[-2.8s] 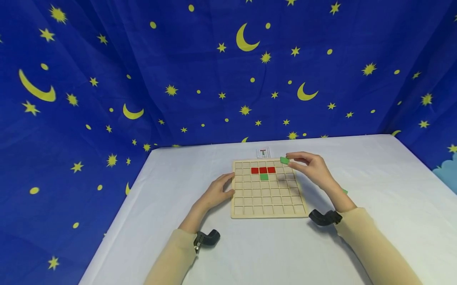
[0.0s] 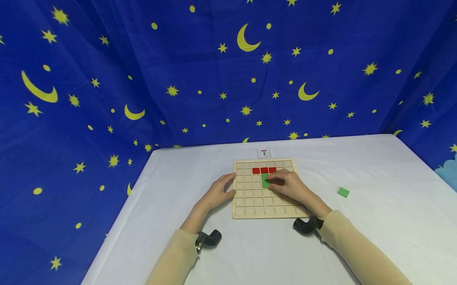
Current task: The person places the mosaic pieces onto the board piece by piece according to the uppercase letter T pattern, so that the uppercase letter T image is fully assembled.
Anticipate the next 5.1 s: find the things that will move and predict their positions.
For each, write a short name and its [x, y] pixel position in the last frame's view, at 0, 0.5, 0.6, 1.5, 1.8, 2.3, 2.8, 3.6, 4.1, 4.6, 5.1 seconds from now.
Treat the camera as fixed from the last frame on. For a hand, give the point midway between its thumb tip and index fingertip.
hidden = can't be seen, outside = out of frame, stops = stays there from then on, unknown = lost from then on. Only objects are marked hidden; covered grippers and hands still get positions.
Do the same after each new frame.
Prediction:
green square mosaic tile: [343, 192] [343, 192] [343, 192] [343, 192] [343, 192] [344, 192] [344, 191] [346, 175] [323, 168] [293, 170] [275, 175]
right hand: [266, 182] [272, 168] [278, 166] [349, 173] [348, 182] [342, 190] [345, 189] [348, 175] [324, 168] [295, 171] [276, 175]

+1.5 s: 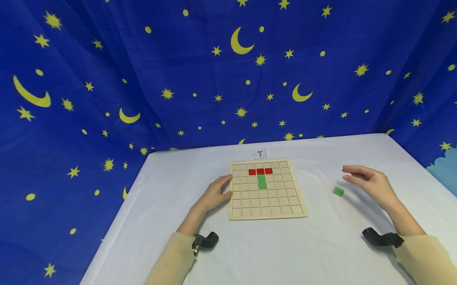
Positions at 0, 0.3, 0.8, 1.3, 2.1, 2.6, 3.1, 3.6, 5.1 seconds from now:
green square mosaic tile: [338, 192] [338, 192] [338, 191] [338, 190] [340, 174] [317, 168] [288, 171] [270, 176] [264, 192]
right hand: [343, 173] [342, 181] [337, 189] [339, 188] [343, 175] [318, 168] [290, 171] [271, 176] [263, 193]

